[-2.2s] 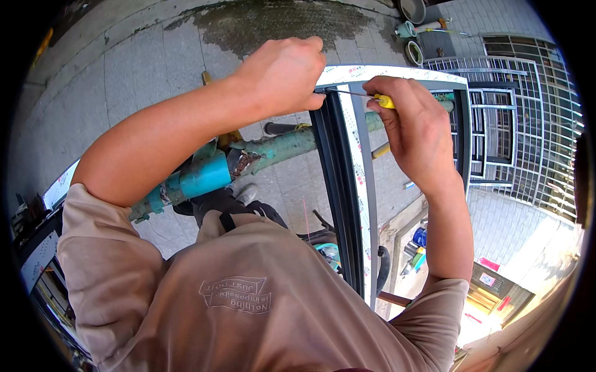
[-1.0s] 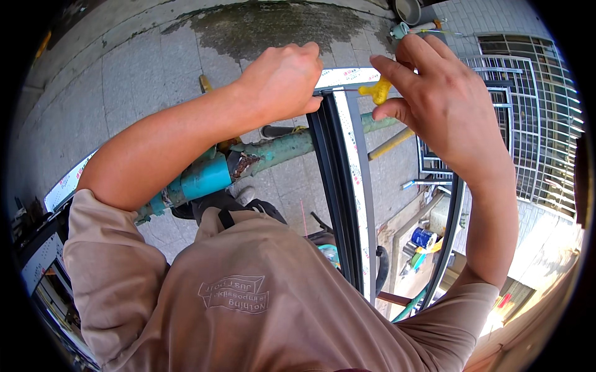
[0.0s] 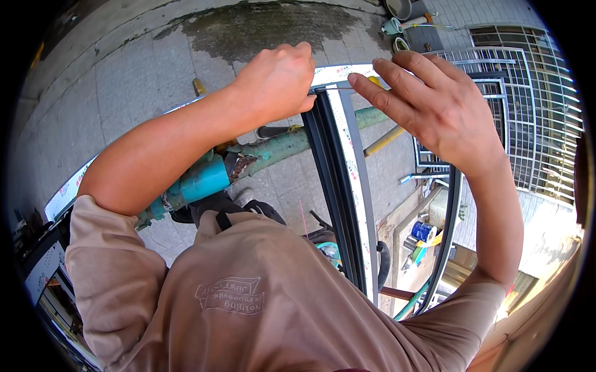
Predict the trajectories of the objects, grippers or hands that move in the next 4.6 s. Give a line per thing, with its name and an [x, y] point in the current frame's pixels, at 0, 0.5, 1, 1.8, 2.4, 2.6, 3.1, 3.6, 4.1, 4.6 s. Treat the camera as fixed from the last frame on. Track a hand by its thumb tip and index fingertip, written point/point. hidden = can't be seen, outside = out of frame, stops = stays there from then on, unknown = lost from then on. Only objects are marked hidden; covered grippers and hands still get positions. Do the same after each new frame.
yellow T-handle hex key: [372, 84] [365, 83] [358, 84] [360, 87] [355, 82] [362, 85] [363, 90] [365, 91] [361, 82] [354, 70]
right hand: [403, 101]/[358, 75] [366, 89]/[379, 90] [359, 82]/[385, 105] [360, 74]/[369, 63] [359, 79]/[389, 101] [372, 91]/[368, 82] [379, 105]/[363, 73] [374, 100]/[379, 75] [374, 94]/[357, 69] [358, 81]/[362, 53]

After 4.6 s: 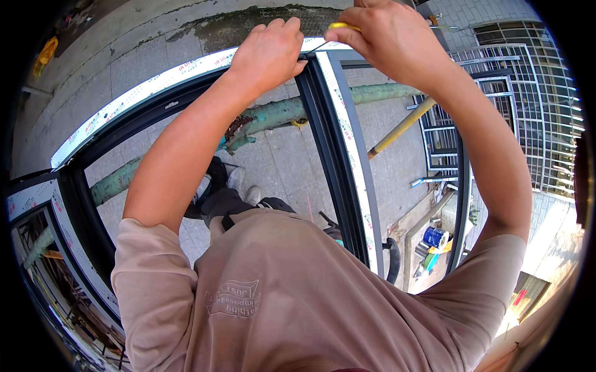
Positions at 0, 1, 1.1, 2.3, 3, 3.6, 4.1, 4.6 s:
yellow T-handle hex key: [336, 30] [340, 37] [343, 38] [340, 37] [339, 43] [344, 43] [344, 37] [329, 32]
right hand: [339, 36]/[342, 16] [356, 48]/[336, 29] [362, 52]/[339, 33] [317, 24]/[346, 48] [348, 45]/[353, 29] [354, 52]/[346, 30] [329, 37]/[336, 38] [344, 36]/[350, 33]

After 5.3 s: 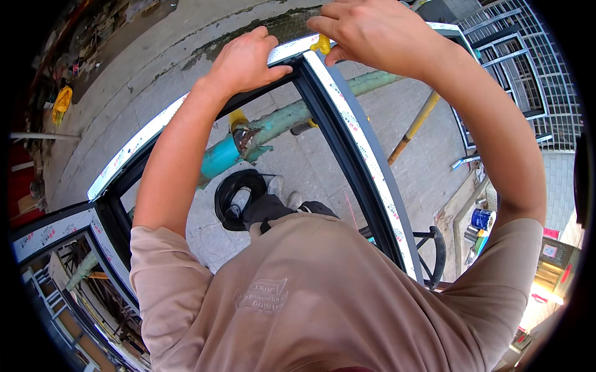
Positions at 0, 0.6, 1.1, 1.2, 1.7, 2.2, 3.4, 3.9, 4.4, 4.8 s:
yellow T-handle hex key: [319, 46] [319, 44] [312, 42] [315, 41] [404, 109] [454, 168] [423, 218] stops
small metal lock fitting: hidden hidden hidden hidden hidden [230, 33] [348, 183] [349, 192] [354, 173] [356, 170]
left hand: [284, 69]/[271, 49] [279, 69]/[279, 47] [262, 36]/[265, 41] [264, 36]/[266, 41] [248, 36]/[255, 30] [232, 19]/[240, 20] [351, 193]/[353, 175] [348, 193]/[351, 183] [353, 177]/[350, 169] [356, 172]/[351, 164]
right hand: [330, 58]/[336, 35] [329, 50]/[309, 32] [312, 47]/[340, 41] [313, 39]/[348, 47] [329, 2]/[358, 5] [471, 164]/[455, 170] [435, 217]/[428, 223] [435, 216]/[428, 223] [440, 217]/[428, 221] [442, 216]/[429, 220]

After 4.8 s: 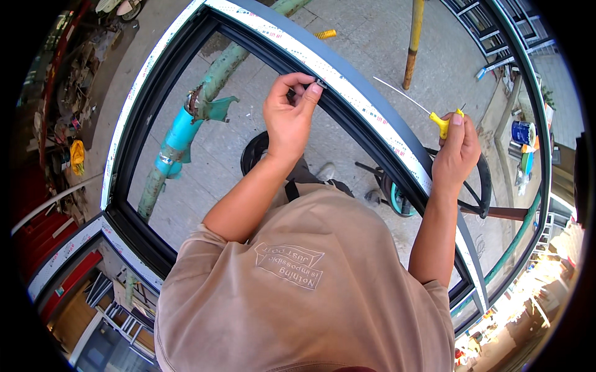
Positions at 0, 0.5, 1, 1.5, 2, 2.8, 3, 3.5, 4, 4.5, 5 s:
yellow T-handle hex key: [438, 121] [438, 120] [432, 130] [398, 149] [401, 166] [399, 224] [403, 237] [380, 245] [373, 247] [374, 243] [375, 242]
small metal lock fitting: [320, 85] [320, 90] [314, 115] [303, 113] [317, 128] [356, 160] [365, 175] [390, 206] [394, 216] stops
left hand: [320, 87]/[312, 81] [320, 91]/[315, 85] [302, 110]/[300, 115] [297, 113]/[288, 113] [306, 125]/[300, 129] [350, 157]/[346, 159] [364, 178]/[356, 171] [384, 211]/[386, 195] [387, 222]/[399, 199] [383, 222]/[397, 193] [381, 225]/[396, 206]
right hand: [456, 114]/[442, 124] [457, 114]/[442, 121] [448, 124]/[433, 128] [413, 147]/[407, 146] [420, 162]/[408, 162] [400, 245]/[393, 203] [401, 258]/[398, 219] [385, 235]/[377, 228] [377, 236]/[373, 230] [373, 233]/[378, 228] [370, 234]/[383, 228]

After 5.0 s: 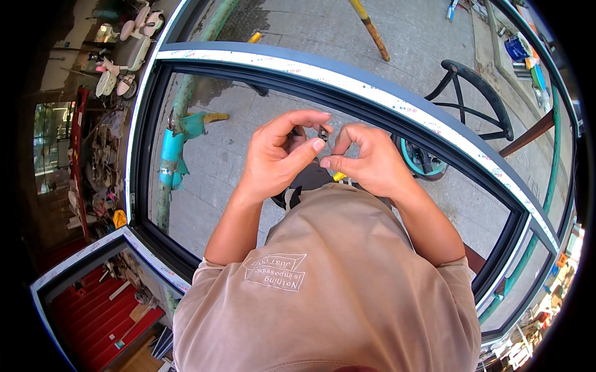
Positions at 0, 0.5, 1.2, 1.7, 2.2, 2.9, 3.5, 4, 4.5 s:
yellow T-handle hex key: [339, 175] [324, 173] [303, 169] [282, 113] [274, 62] [246, 44] [253, 47] [239, 48] [247, 51]
small metal lock fitting: [323, 133] [319, 132] [264, 116] [236, 87] [235, 68] [239, 67] stops
left hand: [318, 145]/[322, 118] [316, 141]/[318, 119] [260, 121]/[260, 106] [226, 89]/[237, 82] [226, 68]/[239, 68] [239, 72]/[239, 71] [231, 69]/[235, 68] [232, 67]/[237, 66] [234, 68]/[242, 68]
right hand: [323, 165]/[343, 158] [321, 166]/[340, 157] [277, 144]/[293, 145] [258, 66]/[268, 81] [231, 54]/[242, 56] [243, 65]/[245, 51] stops

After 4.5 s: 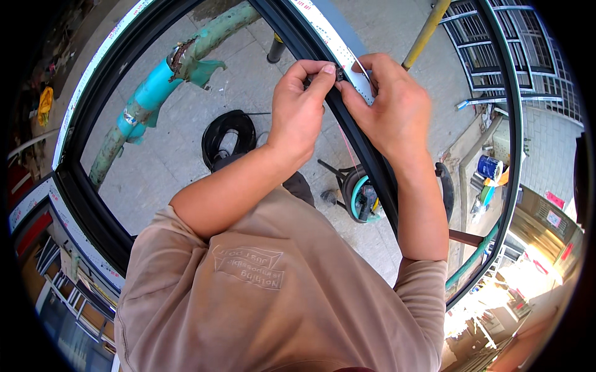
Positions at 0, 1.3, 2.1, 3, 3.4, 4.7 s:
yellow T-handle hex key: [367, 76] [367, 79] [367, 75] [365, 69] [358, 70] [402, 107]
small metal lock fitting: [339, 73] [337, 72] [336, 68] [343, 74] [345, 69] [355, 61]
left hand: [329, 69]/[333, 74] [329, 76]/[327, 69] [327, 69]/[326, 61] [332, 74]/[325, 67] [335, 71]/[330, 64] [349, 101]/[346, 67]
right hand: [346, 87]/[361, 68] [344, 84]/[365, 72] [347, 89]/[365, 74] [351, 88]/[359, 66] [349, 77]/[338, 57] [432, 52]/[397, 44]

